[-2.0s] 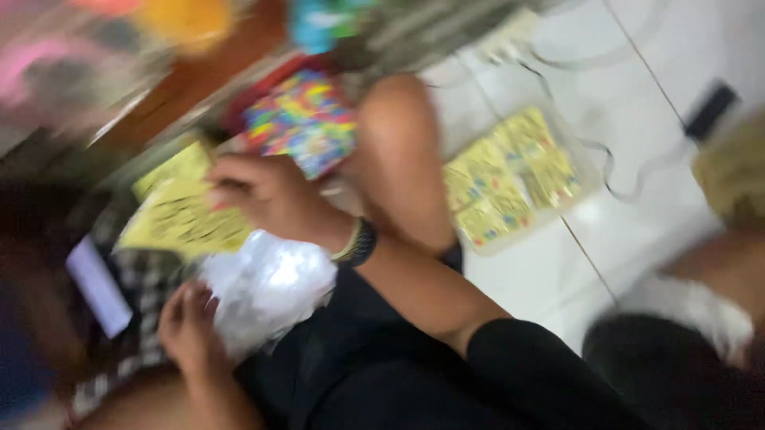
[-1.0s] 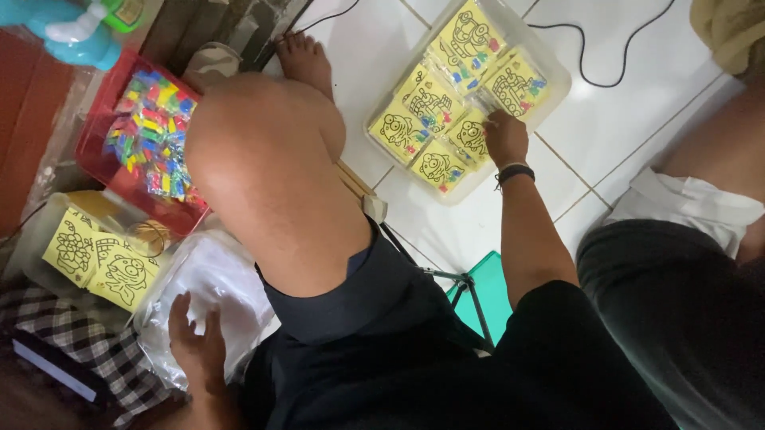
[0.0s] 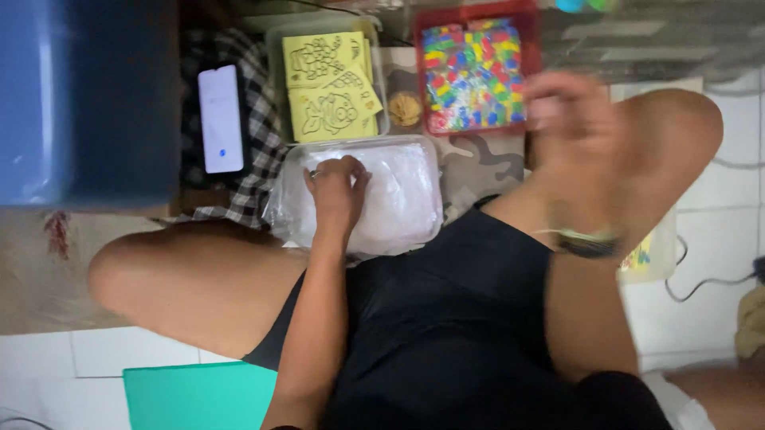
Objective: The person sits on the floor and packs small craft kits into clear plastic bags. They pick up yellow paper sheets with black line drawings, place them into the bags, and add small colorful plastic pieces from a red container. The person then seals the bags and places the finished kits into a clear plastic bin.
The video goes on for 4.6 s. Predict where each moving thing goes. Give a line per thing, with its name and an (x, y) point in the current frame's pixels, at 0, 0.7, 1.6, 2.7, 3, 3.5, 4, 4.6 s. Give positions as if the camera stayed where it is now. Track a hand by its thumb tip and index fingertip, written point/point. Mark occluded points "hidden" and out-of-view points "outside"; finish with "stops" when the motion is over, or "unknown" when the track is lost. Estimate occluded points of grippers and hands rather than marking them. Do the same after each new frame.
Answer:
yellow card with fish drawing: (329, 113) (329, 113) (329, 113) (329, 113) (321, 109) (314, 106) (320, 104) (347, 75)
small clear plastic bag: hidden (353, 175) (335, 159) (270, 138) (270, 135) (263, 142) (267, 147) (281, 152)
left hand: (367, 177)/(362, 177) (352, 178)/(335, 151) (303, 150)/(297, 145) (268, 149)/(265, 143) (269, 153)/(266, 147) (268, 156)/(264, 152) (271, 157)/(267, 151) (286, 159)/(282, 153)
right hand: (543, 107)/(540, 85) (372, 155)/(373, 154) (372, 162)/(371, 155) (331, 106)/(334, 106) (334, 110)/(342, 113) (325, 77)/(312, 69) (330, 111)/(322, 83) (345, 68)/(336, 62)

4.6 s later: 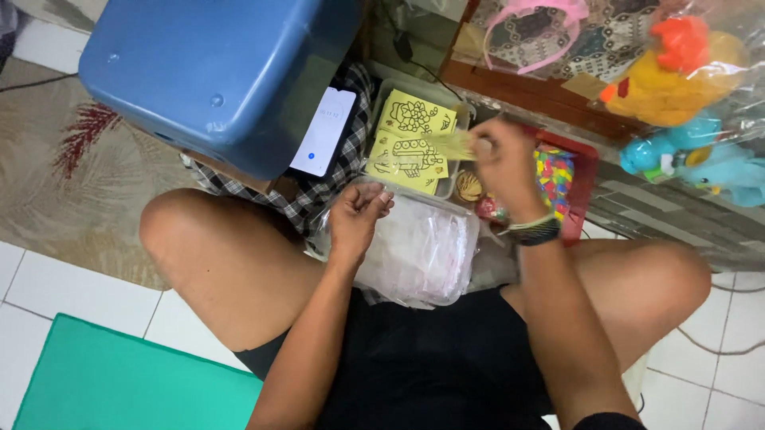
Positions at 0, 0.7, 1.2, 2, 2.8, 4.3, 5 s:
yellow card with fish drawing: (454, 145) (474, 167) (477, 164) (488, 163) (456, 186) (418, 223) (421, 222)
small clear plastic bag: (380, 186) (420, 221) (421, 213) stops
left hand: (385, 195)/(378, 187) (421, 217)/(420, 205) (420, 207)/(421, 199) (419, 199)/(423, 188) (427, 216)/(429, 204) (414, 205)/(413, 191) (419, 209)/(419, 182)
right hand: (475, 144)/(471, 137) (500, 151)/(504, 153) (503, 148)/(508, 148) (519, 145)/(523, 146) (478, 167)/(483, 169) (447, 190)/(454, 158) (444, 191)/(443, 189)

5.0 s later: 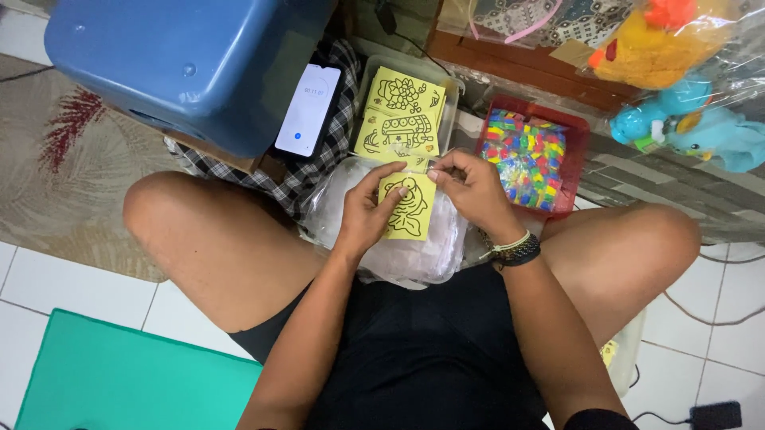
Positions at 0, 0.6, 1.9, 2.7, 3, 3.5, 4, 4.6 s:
yellow card with fish drawing: (406, 207) (417, 202) (403, 200) (413, 198) (408, 195) (535, 157) (547, 297) (552, 359)
small clear plastic bag: (406, 199) (417, 194) (403, 199) (413, 197) (408, 195) (535, 157) (547, 297) (552, 359)
left hand: (404, 194)/(404, 166) (405, 184)/(404, 144) (394, 183)/(396, 170) (403, 186)/(403, 179) (392, 181)/(388, 181) (392, 202)/(388, 189) (402, 222)/(406, 198) (398, 224)/(397, 198)
right hand: (430, 175)/(429, 172) (441, 170)/(441, 166) (425, 180)/(423, 168) (434, 180)/(434, 173) (430, 184)/(433, 179) (561, 155)/(565, 154) unknown

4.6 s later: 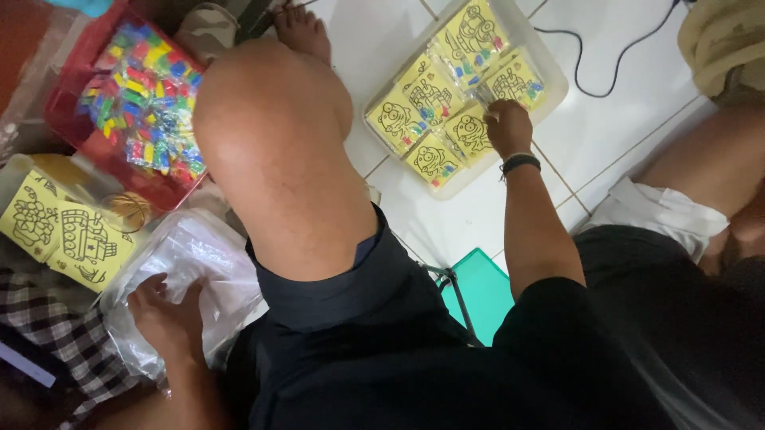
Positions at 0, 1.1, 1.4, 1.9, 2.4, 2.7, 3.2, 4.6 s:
small clear plastic bag: hidden (167, 306) (113, 302) (76, 317) (107, 316) (100, 317) (95, 321) (59, 367)
left hand: (203, 280)/(167, 277) (164, 308)/(167, 298) (103, 333)/(104, 322) (87, 338)/(80, 318) (72, 337)/(70, 316) (75, 337)/(68, 320) (70, 345)/(60, 332) (62, 368)/(47, 364)
right hand: (488, 117)/(492, 107) (101, 238)/(83, 226) (149, 266)/(117, 275) (103, 311)/(117, 304) (153, 313)/(153, 315) (120, 317)/(114, 296) (111, 280)/(115, 292) (156, 164)/(133, 141)

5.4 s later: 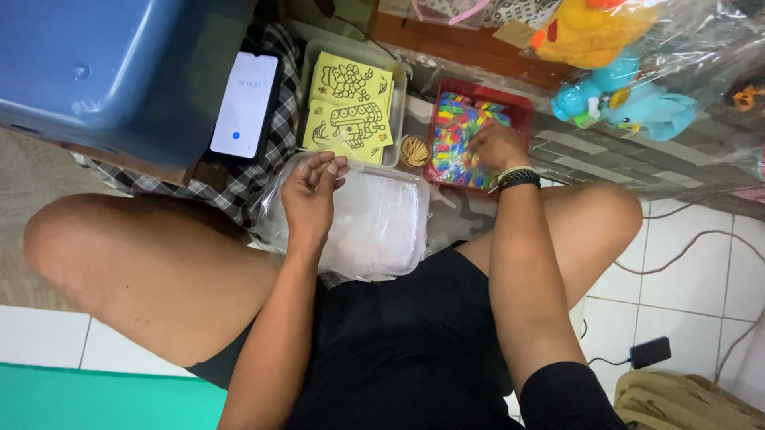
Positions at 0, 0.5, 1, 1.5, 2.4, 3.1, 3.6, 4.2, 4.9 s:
small clear plastic bag: (335, 161) (333, 166) (338, 160) (337, 162) (341, 165) (353, 170) (348, 165) (354, 165) (357, 165)
bunch of colorful piece packets: (466, 140) (469, 141) (470, 131) (469, 132) (479, 135) (478, 140) (484, 127) (513, 118) (544, 94)
left hand: (332, 167)/(331, 155) (332, 171)/(332, 159) (336, 167)/(337, 155) (336, 168)/(336, 157) (338, 171)/(339, 159) (352, 174)/(352, 162) (345, 171)/(345, 160) (349, 172)/(349, 160) (361, 166)/(361, 155)
right hand: (479, 149)/(470, 147) (453, 148)/(468, 124) (477, 167)/(476, 165) (448, 137)/(459, 134) (492, 127)/(512, 126) (445, 152)/(467, 138) (461, 136)/(493, 108) (438, 145)/(451, 116) (477, 127)/(495, 104)

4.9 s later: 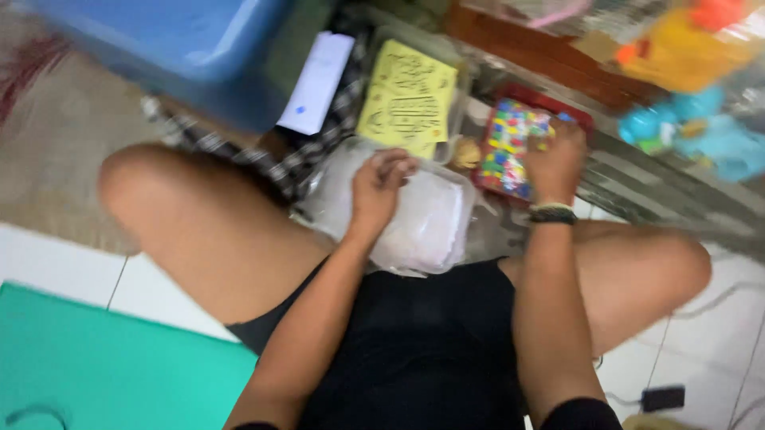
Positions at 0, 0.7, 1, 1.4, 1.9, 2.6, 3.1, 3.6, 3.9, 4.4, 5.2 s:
small clear plastic bag: (400, 165) (492, 151) (551, 115) (507, 124) (459, 168) (445, 163) (441, 130) (452, 144) (462, 152) (469, 170) (475, 171)
small packet of colorful pieces: hidden hidden hidden hidden hidden hidden hidden (556, 147) (565, 146) (500, 164) (494, 167)
left hand: (404, 166)/(406, 155) (452, 177)/(456, 163) (462, 197)/(468, 180) (448, 206)/(443, 184) (474, 172)/(465, 145) (436, 163)/(442, 153) (438, 145)/(441, 133) (451, 154)/(456, 141) (456, 168)/(466, 156) (467, 176)/(475, 170) (479, 180)/(485, 164)
right hand: (524, 141)/(547, 121) (534, 155)/(535, 150) (583, 127)/(588, 119) (531, 138)/(537, 132) (469, 164)/(472, 160) (482, 151)/(481, 149) (518, 157)/(519, 140) (550, 152)/(550, 149) (557, 143)/(562, 130) (501, 158)/(501, 156) (489, 168)/(490, 166)

